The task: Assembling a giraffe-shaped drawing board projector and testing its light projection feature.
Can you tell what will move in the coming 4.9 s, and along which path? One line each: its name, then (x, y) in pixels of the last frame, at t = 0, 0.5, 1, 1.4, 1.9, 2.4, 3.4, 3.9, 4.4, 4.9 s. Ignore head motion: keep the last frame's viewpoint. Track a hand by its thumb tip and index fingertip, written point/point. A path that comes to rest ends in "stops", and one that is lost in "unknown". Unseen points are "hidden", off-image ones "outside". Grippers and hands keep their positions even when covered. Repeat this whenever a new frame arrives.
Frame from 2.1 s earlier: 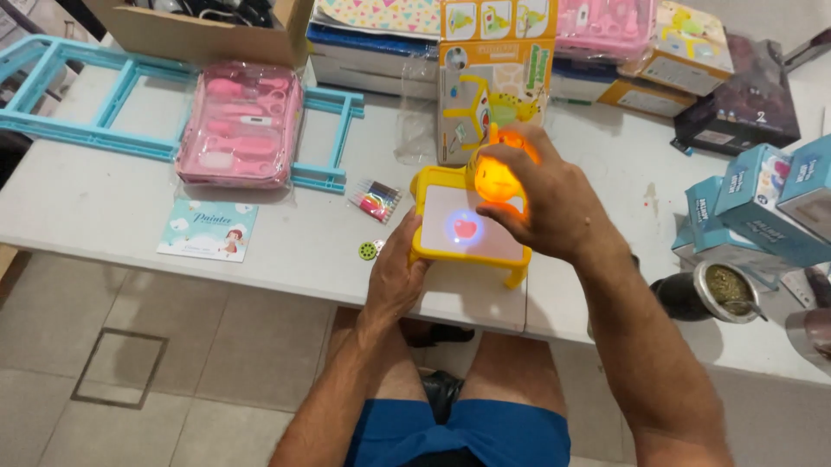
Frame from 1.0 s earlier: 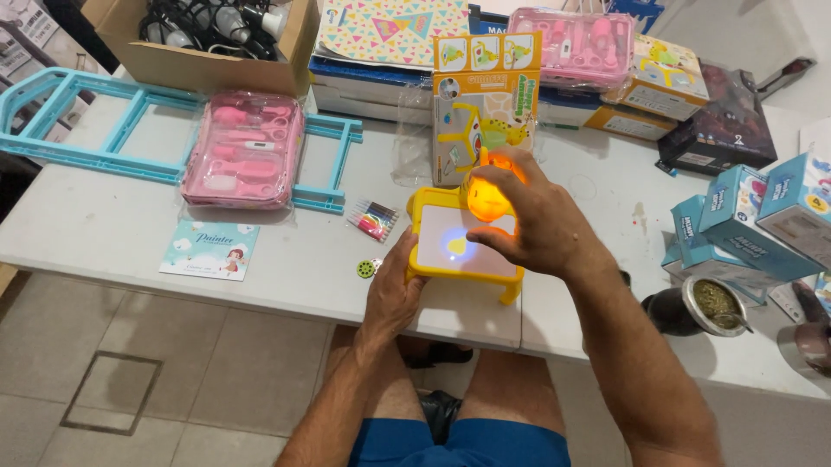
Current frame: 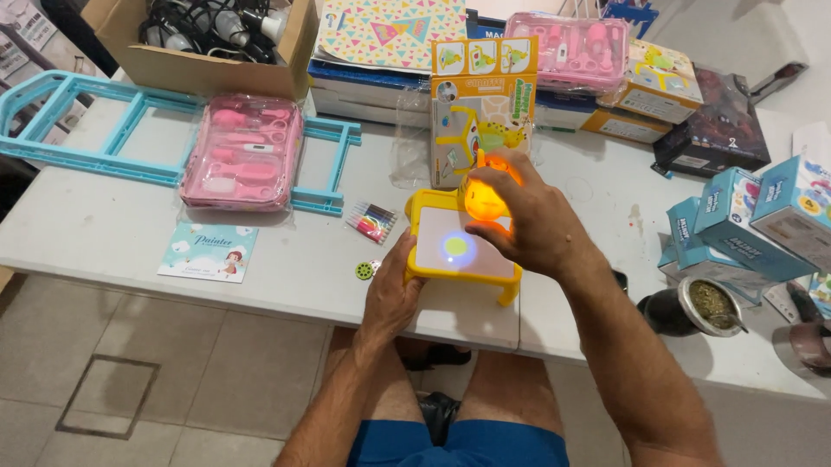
steel thermos with black handle: (806, 350) (806, 350) (806, 350) (806, 350) (806, 350) (806, 350) outside outside outside outside
left hand: (430, 271)/(417, 236) (429, 271)/(417, 235) (429, 271)/(415, 235) (430, 271)/(416, 235) (430, 272)/(413, 234) (429, 277)/(406, 232) (434, 280)/(400, 234) (436, 283)/(407, 234) stops
right hand: (469, 227)/(469, 175) (473, 228)/(468, 177) (469, 234)/(469, 176) (514, 237)/(559, 177) (510, 296)/(531, 270) (514, 299)/(531, 279) outside outside outside outside

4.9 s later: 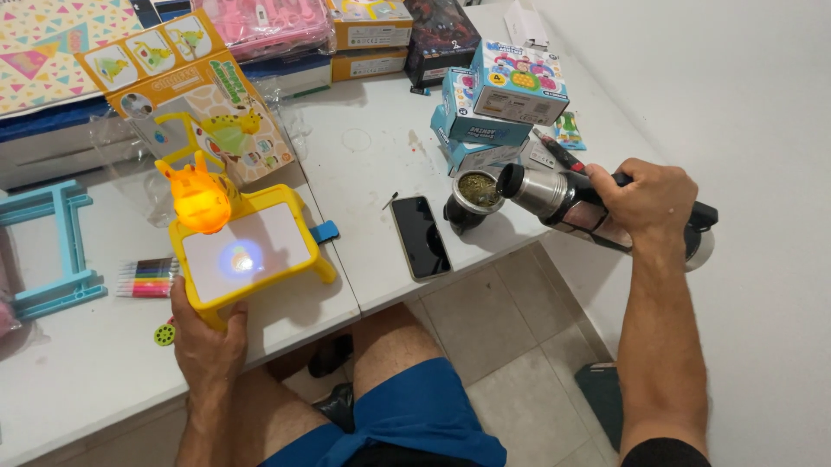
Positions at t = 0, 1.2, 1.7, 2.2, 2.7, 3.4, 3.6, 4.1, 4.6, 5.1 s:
steel thermos with black handle: (600, 214) (604, 149) (577, 160) stops
black mate cup with metal rim and straw: (474, 198) (474, 198) (474, 198) (478, 200) (444, 330) (395, 377) (389, 375) (390, 367) (417, 365) (510, 204)
right hand: (595, 167)/(625, 192) (664, 143)/(660, 167) (587, 178)/(619, 162) (459, 216)/(513, 165) (427, 375)/(503, 252) (445, 364)/(459, 298) (434, 365)/(450, 297) (438, 360)/(450, 291) (471, 306)/(429, 295) (498, 220)/(551, 172)

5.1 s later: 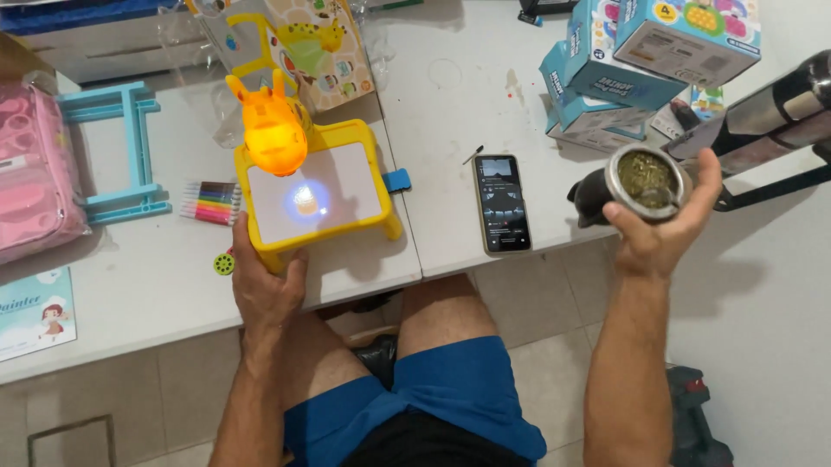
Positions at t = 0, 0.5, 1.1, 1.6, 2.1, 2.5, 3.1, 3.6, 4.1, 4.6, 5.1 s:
black mate cup with metal rim and straw: (630, 187) (628, 170) (621, 168) stops
right hand: (611, 206)/(704, 154) (615, 183)/(681, 147) (530, 249)/(572, 220) (510, 217)/(515, 182) (510, 219)/(522, 176) (505, 223)/(520, 177) (497, 231)/(511, 186) (505, 230)/(524, 194) (478, 241)/(538, 201) (494, 244)/(520, 237) (495, 236)/(536, 196)

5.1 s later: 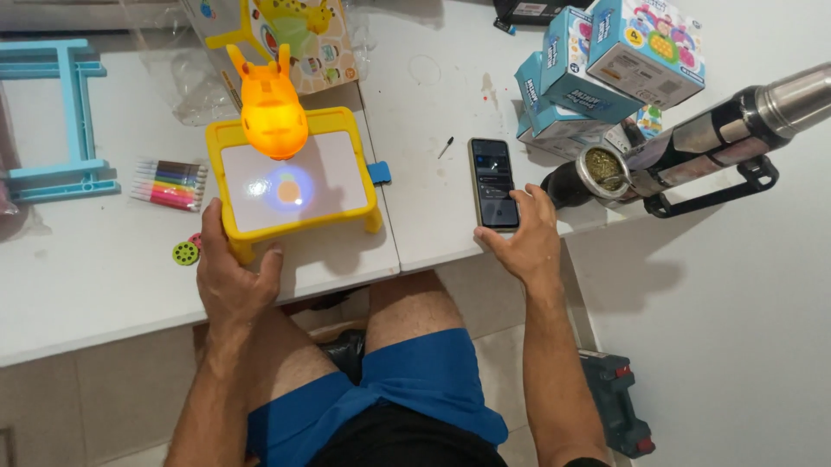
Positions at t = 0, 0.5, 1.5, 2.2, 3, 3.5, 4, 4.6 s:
yellow giraffe projector: (274, 110) (274, 110) (280, 107) (281, 100) (263, 89) (261, 90) (261, 91) (281, 81)
left hand: (276, 250)/(214, 201) (285, 248)/(212, 196) (274, 165)/(227, 96) (281, 154)/(246, 85) (259, 144)/(191, 119) (262, 140)/(193, 115) (260, 158)/(207, 112) (159, 260)/(168, 238)
right hand: (477, 233)/(515, 195) (394, 237)/(408, 219) (319, 144)/(293, 66) (258, 132)/(263, 83) (244, 129)/(224, 44) (244, 125)/(226, 44) (244, 126)/(222, 41) (385, 200)/(402, 161)

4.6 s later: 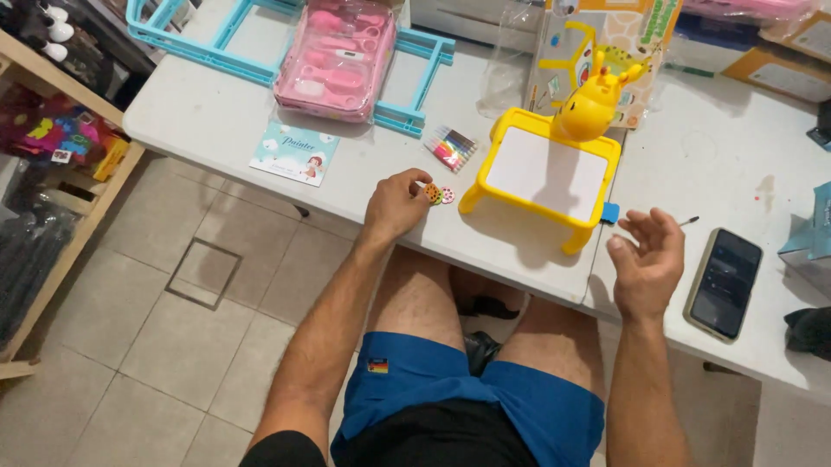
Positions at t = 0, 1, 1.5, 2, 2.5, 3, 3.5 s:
yellow giraffe projector: (587, 108) (572, 119) (558, 130) (570, 67) (525, 214) (519, 278) (522, 289)
left hand: (421, 193)/(431, 183) (580, 144)/(587, 88) (597, 132)/(593, 96) (611, 126)/(606, 75) (530, 277)/(552, 247) (529, 335)/(537, 302) (533, 315)/(538, 299)
right hand: (614, 235)/(651, 211) (572, 174)/(603, 139) (551, 164)/(582, 129) (569, 165)/(587, 128) (521, 316)/(578, 263) (513, 347)/(541, 309) (510, 346)/(552, 331)

